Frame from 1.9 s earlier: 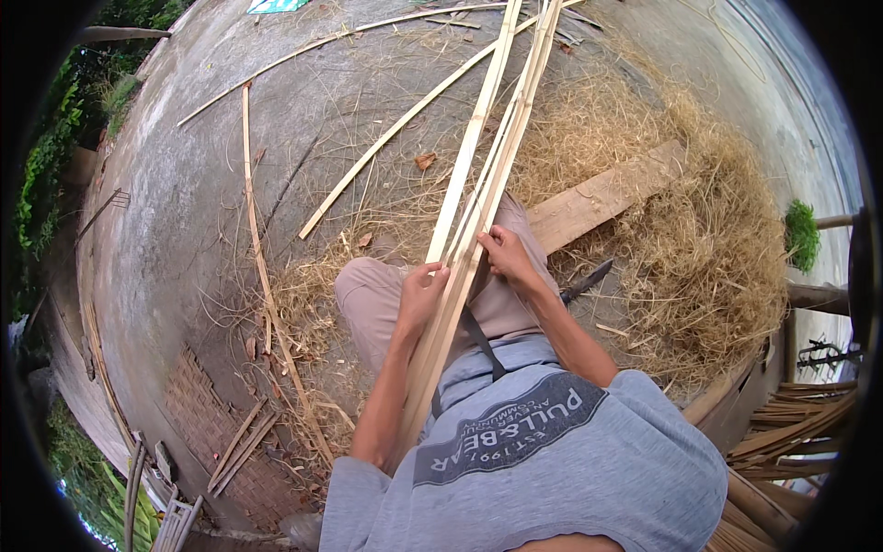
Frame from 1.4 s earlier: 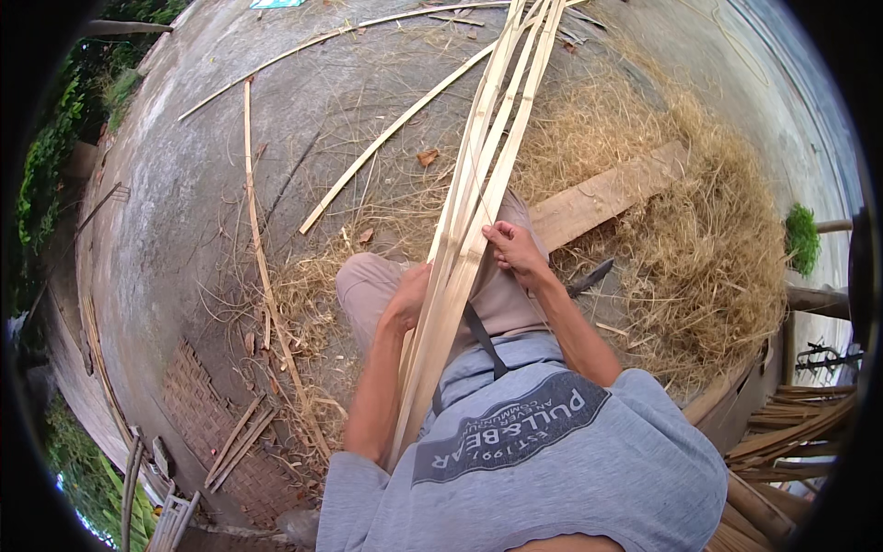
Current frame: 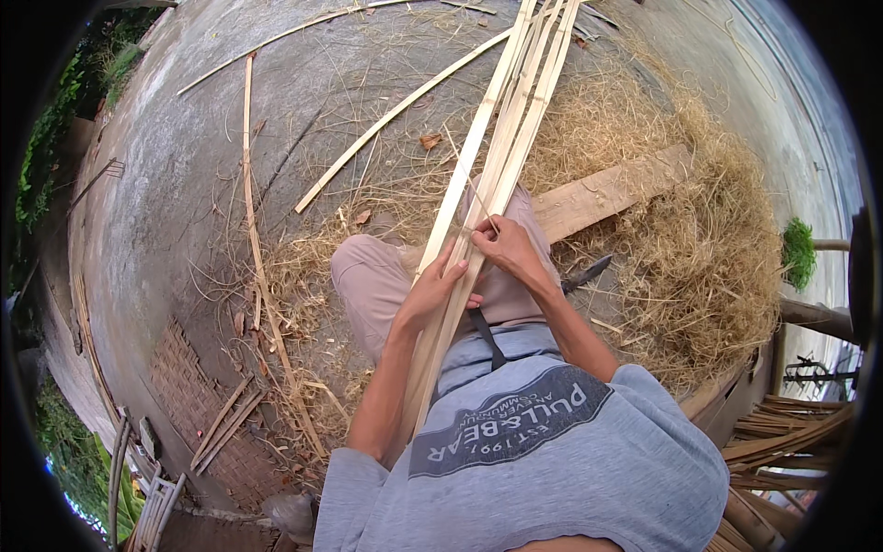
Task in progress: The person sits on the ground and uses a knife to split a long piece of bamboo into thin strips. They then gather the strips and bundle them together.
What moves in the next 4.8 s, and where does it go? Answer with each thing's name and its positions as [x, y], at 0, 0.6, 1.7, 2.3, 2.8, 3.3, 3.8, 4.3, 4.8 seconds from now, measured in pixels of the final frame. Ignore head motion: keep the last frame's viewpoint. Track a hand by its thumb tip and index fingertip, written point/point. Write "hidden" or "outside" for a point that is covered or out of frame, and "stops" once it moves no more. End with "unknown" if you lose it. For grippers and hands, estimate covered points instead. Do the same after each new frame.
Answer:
bundle of long bamboo strips: [472, 214] [473, 212] [486, 189] [482, 190] [479, 190] [477, 187] [475, 184] [450, 194] [444, 207]
thin bamboo tying strip: [481, 210] [472, 229] [479, 208] [481, 214] [481, 199] [482, 225] [479, 225] [563, 235] [408, 315]
left hand: [465, 260]/[471, 256] [438, 250]/[461, 243] [468, 260]/[478, 261] [454, 255]/[465, 269] [435, 239]/[445, 240] [454, 278]/[443, 257] [456, 264]/[463, 277] [377, 347]/[381, 360] [392, 322]/[399, 326]
right hand: [470, 233]/[483, 236] [468, 229]/[473, 231] [474, 213]/[475, 223] [479, 222]/[498, 221] [477, 217]/[474, 224] [467, 215]/[464, 226] [465, 222]/[464, 237] [564, 199]/[558, 192] [419, 320]/[411, 319]

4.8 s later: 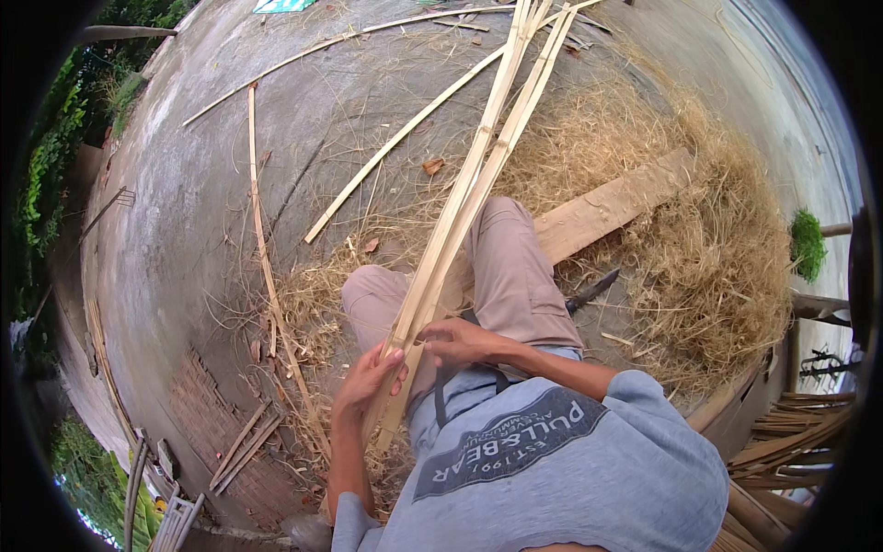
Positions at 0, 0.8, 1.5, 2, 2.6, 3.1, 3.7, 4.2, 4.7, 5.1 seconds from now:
bundle of long bamboo strips: [450, 235] [457, 240] [447, 258] [447, 256] [452, 244] [444, 259] stops
thin bamboo tying strip: [418, 341] [417, 324] [417, 309] [414, 310] [413, 307] [413, 304] [413, 314] [402, 314] [407, 312] [414, 312]
left hand: [402, 348]/[410, 352] [429, 341]/[419, 328] [413, 315]/[409, 307] [413, 317]/[408, 311] [422, 335]/[404, 316] [417, 334]/[397, 310] stops
right hand: [428, 345]/[421, 344] [403, 314]/[401, 310] [445, 308]/[449, 303] [433, 318]/[443, 311] [401, 342]/[408, 340] [430, 301]/[434, 300] [434, 319]/[435, 315] [387, 291]/[392, 284] [410, 289]/[411, 282] [424, 291]/[427, 289]

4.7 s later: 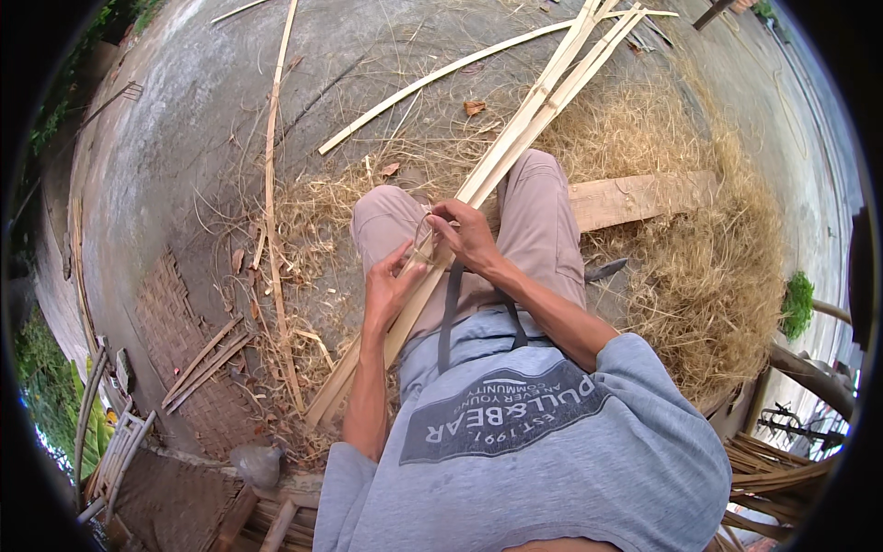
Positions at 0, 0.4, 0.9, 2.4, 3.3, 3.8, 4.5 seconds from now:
bundle of long bamboo strips: [473, 195] [469, 201] [471, 195] [497, 191] [527, 107] [507, 78] [513, 136]
thin bamboo tying strip: [421, 244] [427, 246] [425, 247] [419, 300] [368, 317] [354, 306] [438, 242]
left hand: [423, 269]/[411, 242] [424, 270]/[412, 242] [418, 270]/[407, 240] [416, 325]/[397, 290] [380, 352]/[370, 345] [368, 347]/[366, 329] [442, 279]/[425, 258]
right hand: [430, 221]/[432, 214] [445, 226]/[447, 225] [439, 243]/[443, 247] [525, 159]/[526, 159] [530, 88]/[535, 93] [524, 55]/[520, 59] [516, 101]/[552, 128]

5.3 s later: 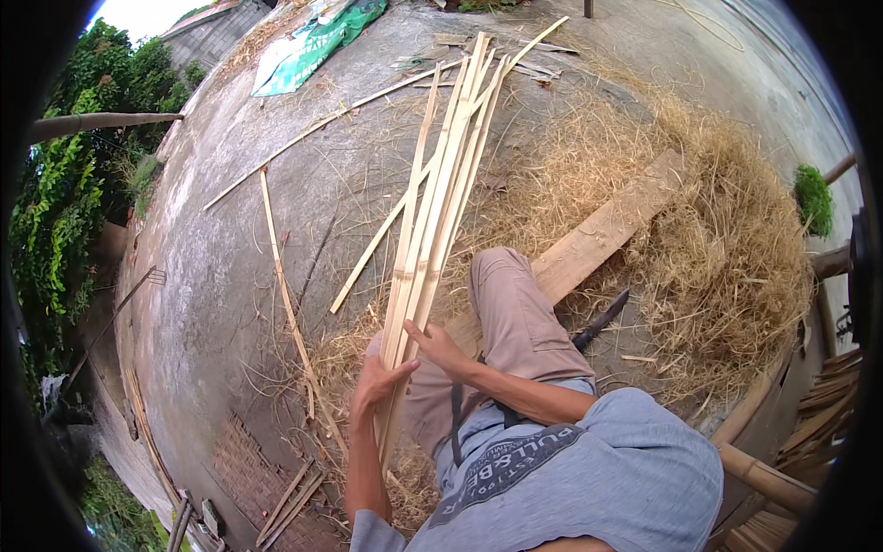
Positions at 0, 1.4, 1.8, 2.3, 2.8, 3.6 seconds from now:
bundle of long bamboo strips: [415, 283] [492, 241] [520, 270] [501, 314] [515, 339] [553, 155]
left hand: [420, 363]/[407, 358] [441, 414]/[407, 386] [440, 477]/[418, 468] [434, 525]/[396, 493] outside outside/[280, 518]
right hand: [405, 324]/[408, 332] [468, 264]/[452, 266] [484, 320]/[456, 329] [473, 354]/[448, 355] [563, 347]/[444, 351] [492, 116]/[466, 157]

